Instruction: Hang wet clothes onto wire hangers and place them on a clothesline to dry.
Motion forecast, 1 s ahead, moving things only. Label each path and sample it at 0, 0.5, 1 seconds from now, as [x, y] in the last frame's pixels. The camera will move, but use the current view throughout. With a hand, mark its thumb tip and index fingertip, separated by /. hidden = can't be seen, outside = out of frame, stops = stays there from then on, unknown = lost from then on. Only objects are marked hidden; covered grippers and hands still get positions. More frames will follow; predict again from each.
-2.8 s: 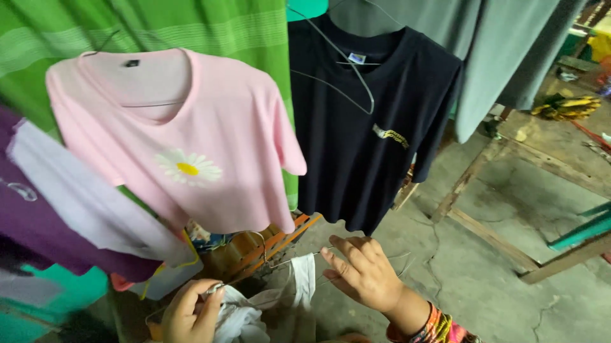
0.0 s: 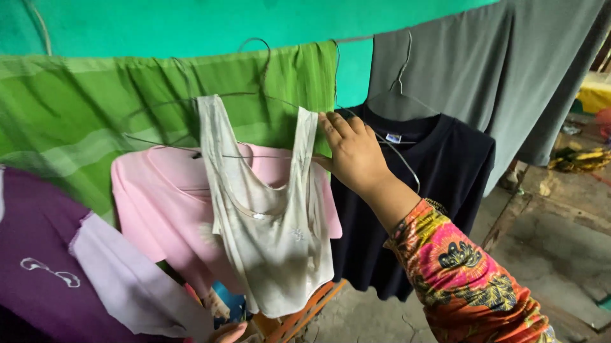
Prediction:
white tank top: [267, 229] [269, 233] [260, 218]
wire hanger: [260, 119] [240, 118] [256, 84]
right hand: [318, 159]/[322, 115] [310, 160]/[307, 115] [313, 128]/[325, 85]

